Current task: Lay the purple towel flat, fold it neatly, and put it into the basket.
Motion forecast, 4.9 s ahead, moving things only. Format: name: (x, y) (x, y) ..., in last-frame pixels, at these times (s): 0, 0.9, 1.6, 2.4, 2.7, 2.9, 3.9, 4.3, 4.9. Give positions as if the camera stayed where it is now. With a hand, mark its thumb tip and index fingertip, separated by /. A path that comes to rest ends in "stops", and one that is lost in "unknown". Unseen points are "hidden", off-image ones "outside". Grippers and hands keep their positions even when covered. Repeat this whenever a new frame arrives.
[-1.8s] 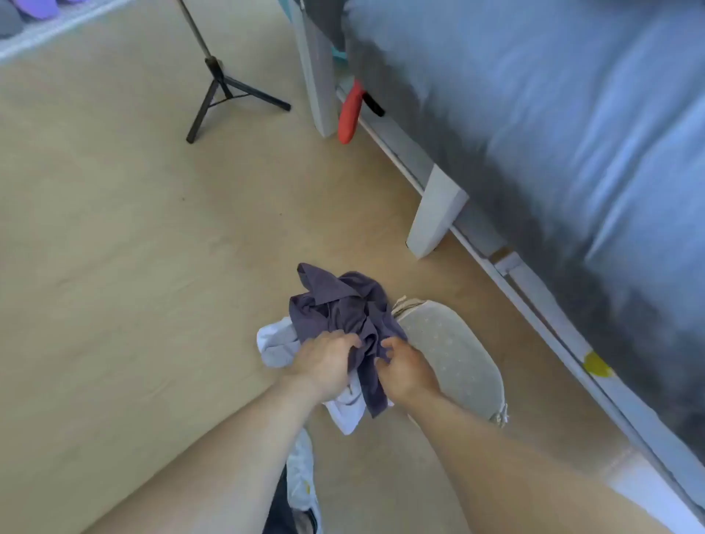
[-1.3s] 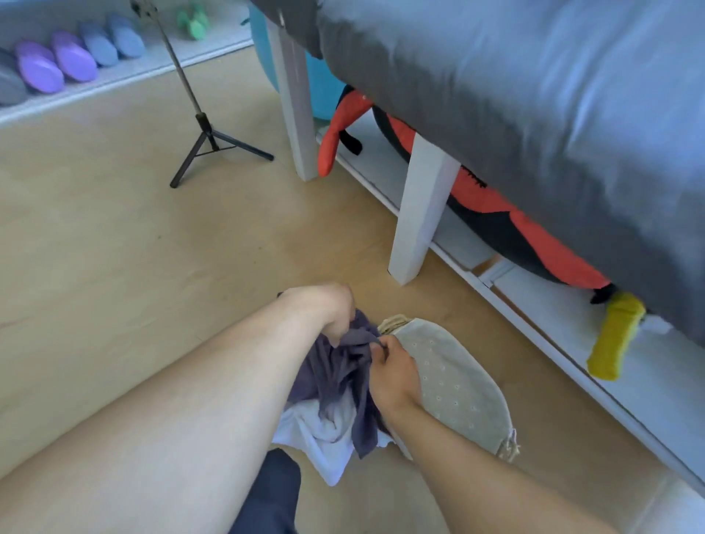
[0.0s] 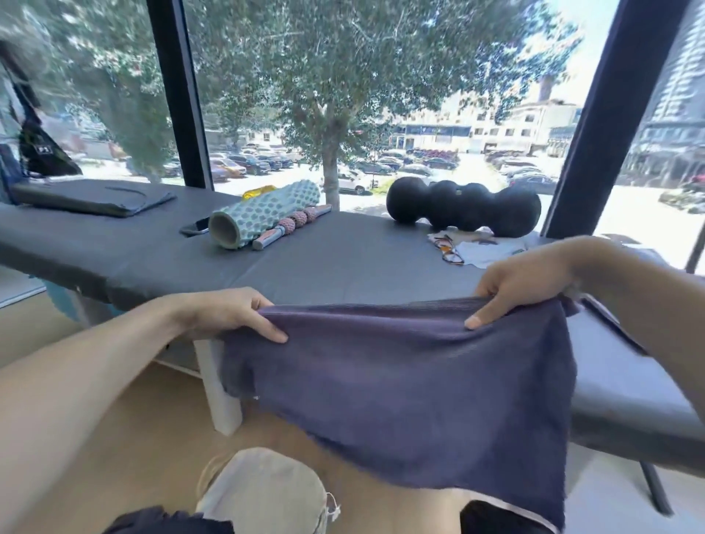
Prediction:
purple towel: (419, 391) (408, 342) (394, 332) (396, 337) (393, 335) (391, 334) (386, 324) (376, 323) (383, 317)
left hand: (282, 344)/(287, 344) (285, 252)/(292, 239) (271, 298)/(303, 279) (323, 265)/(312, 256) (317, 260)/(321, 256) (316, 256)/(321, 261) (323, 271)/(307, 260) (323, 277)/(302, 265) (477, 316)/(483, 294)
right hand: (468, 331)/(494, 338) (519, 281)/(520, 287) (334, 289)/(339, 275) (331, 289)/(342, 271) (330, 284)/(341, 267) (330, 284)/(341, 268) (331, 283)/(342, 266) (378, 285)/(388, 269) (552, 298)/(551, 304)

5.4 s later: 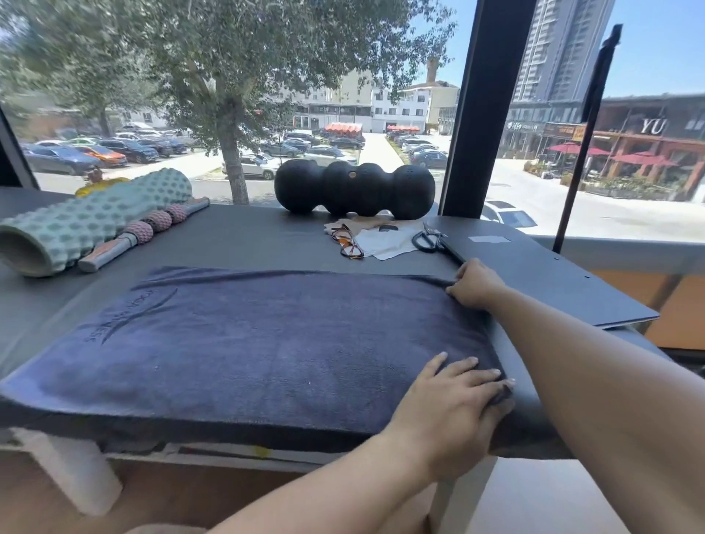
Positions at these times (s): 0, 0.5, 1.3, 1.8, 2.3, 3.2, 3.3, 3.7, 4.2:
purple towel: (275, 344) (332, 349) (276, 336) (244, 352) (245, 354) (332, 402) (317, 402) (300, 397) (320, 400)
left hand: (504, 399)/(506, 381) (552, 326)/(558, 370) (142, 306)/(165, 317) (104, 366)/(99, 392) (98, 372)/(83, 381) (189, 323)/(183, 307) (185, 316)/(172, 302) (168, 311)/(169, 310) (192, 318)/(180, 312)
right hand: (452, 287)/(463, 277) (529, 243)/(510, 247) (271, 214)/(264, 202) (218, 264)/(222, 263) (215, 268)/(229, 267) (359, 314)/(365, 305) (368, 322)/(364, 315) (368, 287)/(362, 292) (360, 289)/(365, 283)

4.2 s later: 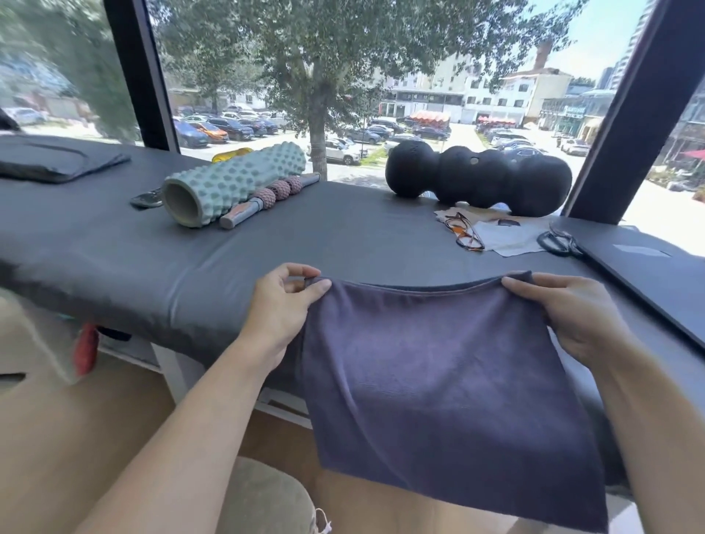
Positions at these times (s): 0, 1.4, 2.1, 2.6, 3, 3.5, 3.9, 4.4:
purple towel: (446, 391) (461, 383) (460, 378) (465, 379) (455, 360) (457, 377) (464, 345) (454, 329)
left hand: (329, 283)/(320, 275) (385, 285)/(383, 250) (416, 332)/(385, 285) (467, 395)/(450, 329) (409, 434)/(440, 395) (372, 434)/(424, 403) (333, 337)/(345, 349) (349, 276)/(340, 295)
right hand: (502, 283)/(504, 278) (546, 280)/(546, 263) (490, 302)/(497, 283) (490, 318)/(489, 292) (456, 443)/(469, 396) (561, 468)/(541, 437) (626, 389)/(628, 370) (553, 304)/(562, 320)

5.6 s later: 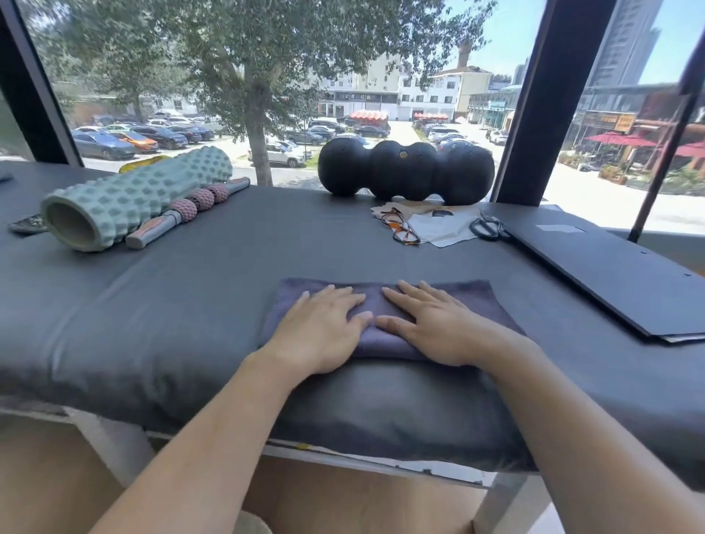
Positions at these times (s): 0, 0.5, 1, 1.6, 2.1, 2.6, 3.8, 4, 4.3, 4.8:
purple towel: (386, 317) (396, 320) (408, 318) (356, 345) (352, 346) (362, 340) (398, 327) (384, 326) (387, 322) (388, 339)
left hand: (369, 308)/(363, 288) (383, 328)/(345, 279) (390, 329)/(346, 284) (314, 254)/(328, 283) (309, 294)/(311, 283) (303, 304)/(314, 272) (358, 320)/(355, 308) (349, 304)/(342, 301) (343, 331)/(340, 301) (327, 329)/(337, 331)
right hand: (375, 321)/(381, 285) (424, 305)/(440, 280) (471, 311)/(518, 321) (353, 287)/(362, 259) (331, 286)/(347, 289) (360, 374)/(360, 298) (418, 299)/(413, 275) (412, 320)/(407, 305) (421, 314)/(413, 295) (458, 325)/(421, 333)

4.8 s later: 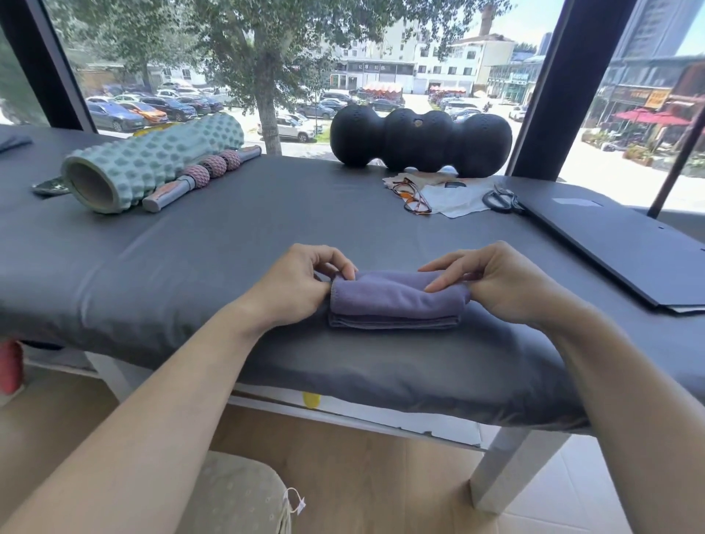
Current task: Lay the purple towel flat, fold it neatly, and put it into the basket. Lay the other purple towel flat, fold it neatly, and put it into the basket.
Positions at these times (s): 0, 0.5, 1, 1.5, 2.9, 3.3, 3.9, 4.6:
purple towel: (397, 299) (395, 302) (401, 300) (409, 297) (125, 459) (170, 488) (200, 520) (194, 522)
left hand: (337, 289)/(347, 290) (370, 279)/(382, 259) (385, 295)/(373, 256) (393, 286)/(386, 244) (92, 402)/(92, 427) (107, 445)/(97, 423) (122, 497)/(126, 488) (89, 509)/(107, 471)
right hand: (466, 290)/(429, 293) (403, 291)/(403, 259) (409, 309)/(422, 251) (418, 272)/(409, 241) (101, 464)/(120, 461) (158, 486)/(174, 463) (191, 529)/(199, 527) outside/(194, 503)

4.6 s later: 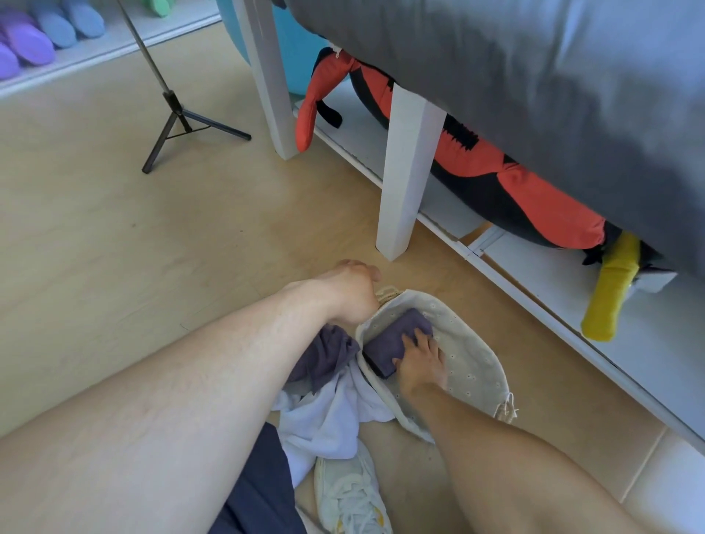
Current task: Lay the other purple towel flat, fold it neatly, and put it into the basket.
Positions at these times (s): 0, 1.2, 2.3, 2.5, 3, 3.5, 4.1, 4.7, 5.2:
purple towel: (394, 341) hidden outside outside outside outside hidden hidden hidden
purple towel: (323, 358) (363, 417) hidden hidden hidden hidden outside outside outside
left hand: (365, 298)/(378, 271) (398, 275)/(397, 265) unknown
right hand: (398, 357)/(407, 332) (389, 232)/(384, 242) unknown

